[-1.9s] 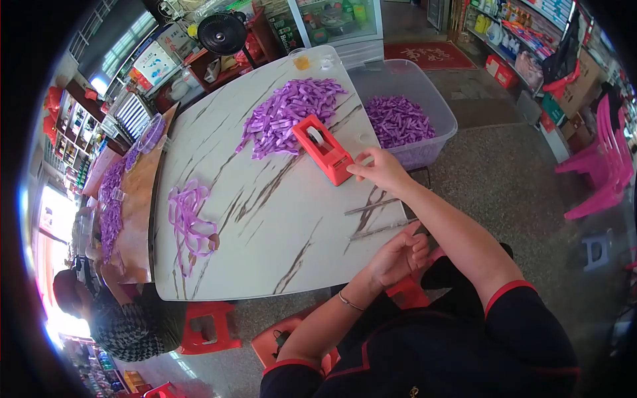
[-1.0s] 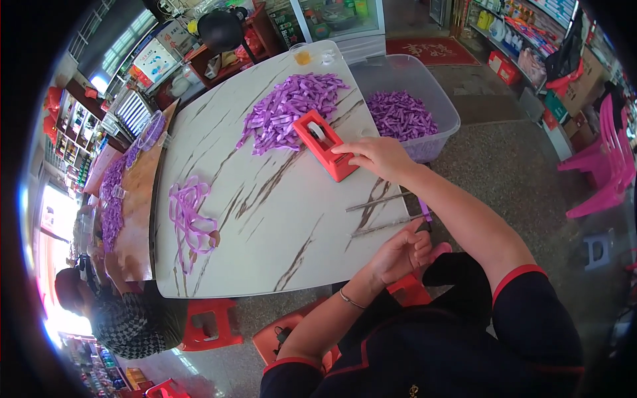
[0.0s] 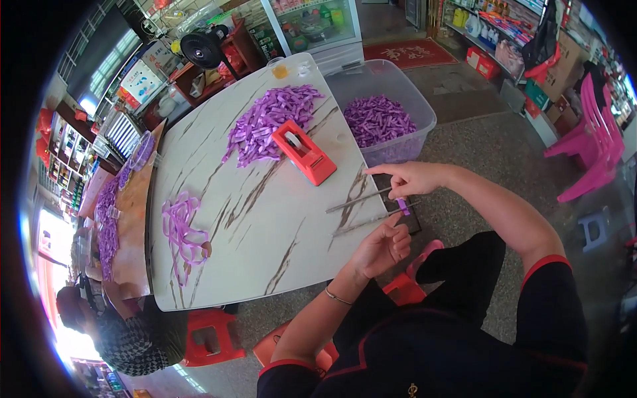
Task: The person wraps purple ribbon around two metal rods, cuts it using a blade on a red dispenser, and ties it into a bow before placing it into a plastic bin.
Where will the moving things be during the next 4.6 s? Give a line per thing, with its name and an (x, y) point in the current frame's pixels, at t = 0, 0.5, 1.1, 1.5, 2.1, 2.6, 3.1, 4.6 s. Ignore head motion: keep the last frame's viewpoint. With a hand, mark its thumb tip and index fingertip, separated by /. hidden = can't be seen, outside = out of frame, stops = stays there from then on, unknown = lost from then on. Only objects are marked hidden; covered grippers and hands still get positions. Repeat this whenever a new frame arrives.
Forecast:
right hand: (393, 196)/(368, 171) (398, 197)/(370, 170) (399, 199)/(369, 175) (399, 200)/(377, 174) (400, 195)/(403, 169) (394, 199)/(382, 197) (390, 203)/(375, 202) (401, 194)/(402, 199)

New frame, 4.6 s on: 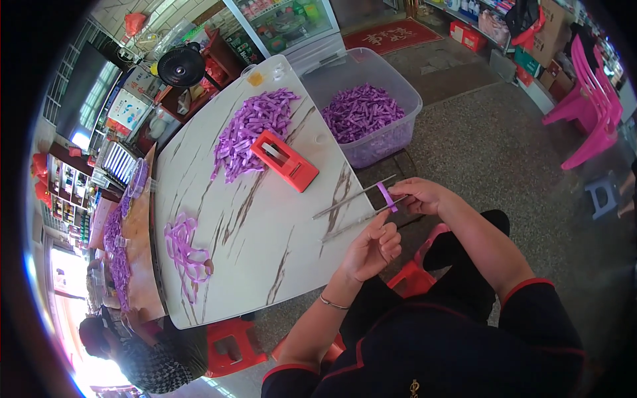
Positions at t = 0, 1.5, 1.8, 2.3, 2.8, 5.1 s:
right hand: (391, 188)/(392, 193) (393, 192)/(388, 199) (381, 200)/(376, 206) (380, 191)/(375, 206) (383, 197)/(398, 194) (380, 180)/(379, 191)

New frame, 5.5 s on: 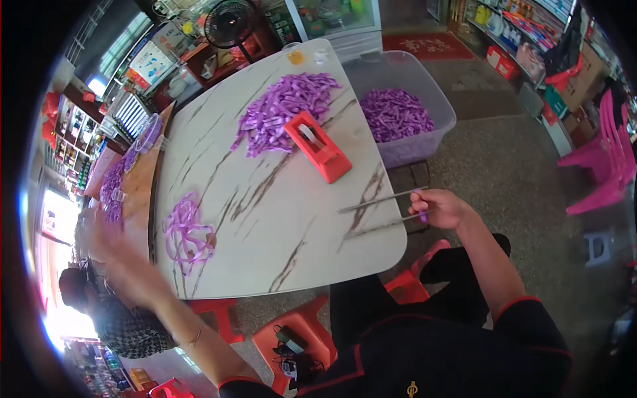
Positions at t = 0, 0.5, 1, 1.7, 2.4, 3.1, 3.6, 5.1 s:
small wound purple ribbon bundle: (422, 213) (478, 190) hidden hidden hidden hidden hidden hidden
bunch of loose purple ribbon loops: (188, 233) (186, 230) (234, 202) (236, 203) (236, 201) (237, 200) (236, 207) (241, 204)
left hand: (122, 285)/(88, 262) (211, 229)/(194, 220) (279, 214)/(262, 195) (278, 207)/(262, 189) unknown
right hand: (415, 191)/(412, 200) (476, 177)/(471, 182) (309, 72)/(313, 64) (342, 255)/(345, 251) (345, 265)/(349, 261) (383, 244)/(383, 244) (450, 237)/(437, 239) (351, 270)/(354, 260)

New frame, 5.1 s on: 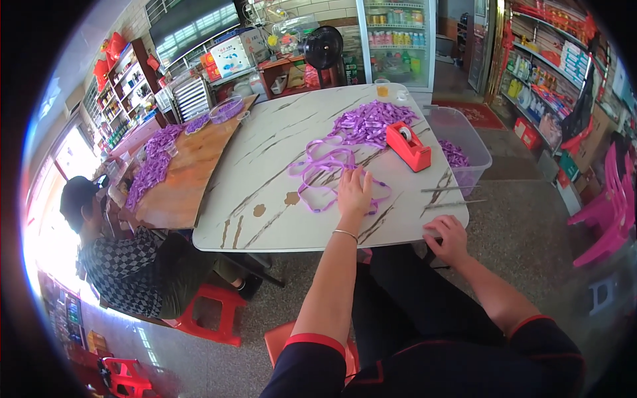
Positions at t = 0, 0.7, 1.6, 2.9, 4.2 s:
bunch of loose purple ribbon loops: (333, 177) (333, 175) (356, 181) stops
single purple ribbon loop: hidden hidden (302, 176) (435, 234) (436, 220)
left hand: (369, 175)/(359, 168) (375, 184)/(368, 183) (295, 174)/(294, 168) (400, 202)/(413, 200) (429, 216)/(435, 223)
right hand: (427, 235)/(430, 227) (424, 238)/(429, 230) (427, 250)/(433, 247) (427, 215)/(420, 198) (439, 208)/(439, 212)

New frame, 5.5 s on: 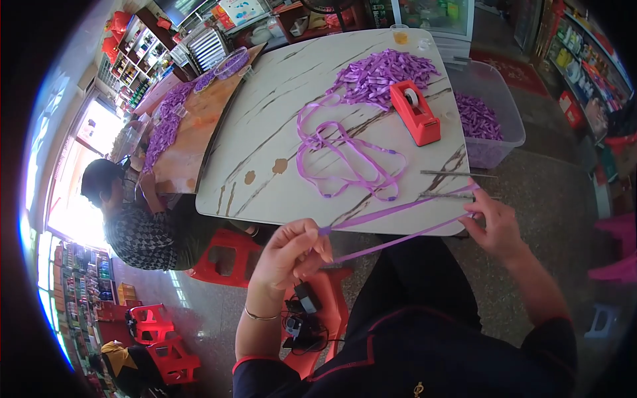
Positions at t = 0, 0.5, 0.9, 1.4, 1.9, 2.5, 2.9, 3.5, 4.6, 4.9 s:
bunch of loose purple ribbon loops: (344, 151) (344, 151) (344, 151) (344, 151) (360, 158) (367, 147) stops
single purple ribbon loop: (398, 225) (390, 260) (336, 280) (353, 261) (497, 244) (485, 181) (478, 200) (477, 226) (484, 247) (506, 226)
left hand: (309, 230)/(312, 248) (348, 268)/(341, 269) (333, 267)/(332, 262) (341, 246)/(344, 243) (368, 161)/(348, 137) (439, 148)/(442, 143) (478, 176)/(474, 175) stops
right hand: (464, 218)/(470, 184) (452, 239)/(450, 222) (358, 248)/(353, 266) (377, 263)/(377, 263) (534, 228)/(536, 233) (494, 189)/(490, 191) (477, 197)/(474, 199) (476, 276)/(474, 278) (476, 328)/(473, 324) (538, 270)/(531, 254)

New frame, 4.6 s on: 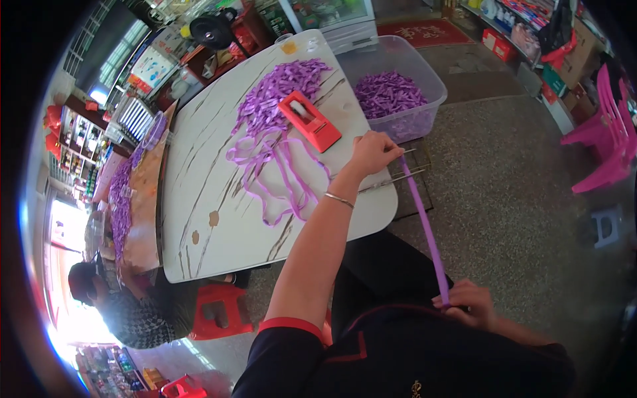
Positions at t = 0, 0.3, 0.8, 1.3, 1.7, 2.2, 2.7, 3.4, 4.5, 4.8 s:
single purple ribbon loop: (426, 227) (437, 200) (391, 125) (409, 179) (416, 194) (400, 154) (406, 173) stops
left hand: (401, 152)/(395, 154) (400, 156)/(395, 158) (389, 140)/(386, 141) (399, 154)/(394, 155) (400, 158)/(394, 160) (392, 142)/(389, 145) (401, 159)/(395, 159) (396, 147)/(395, 145) (402, 198)/(411, 182) (404, 199)/(413, 180)
right hand: (443, 313)/(439, 309) (472, 248)/(457, 231) (376, 72)/(365, 76) (413, 197)/(410, 199) (439, 234)/(428, 237) (397, 124)/(390, 132) (413, 183)/(410, 191) (409, 184)/(407, 188) (322, 112)/(332, 117) (317, 116)/(327, 121)

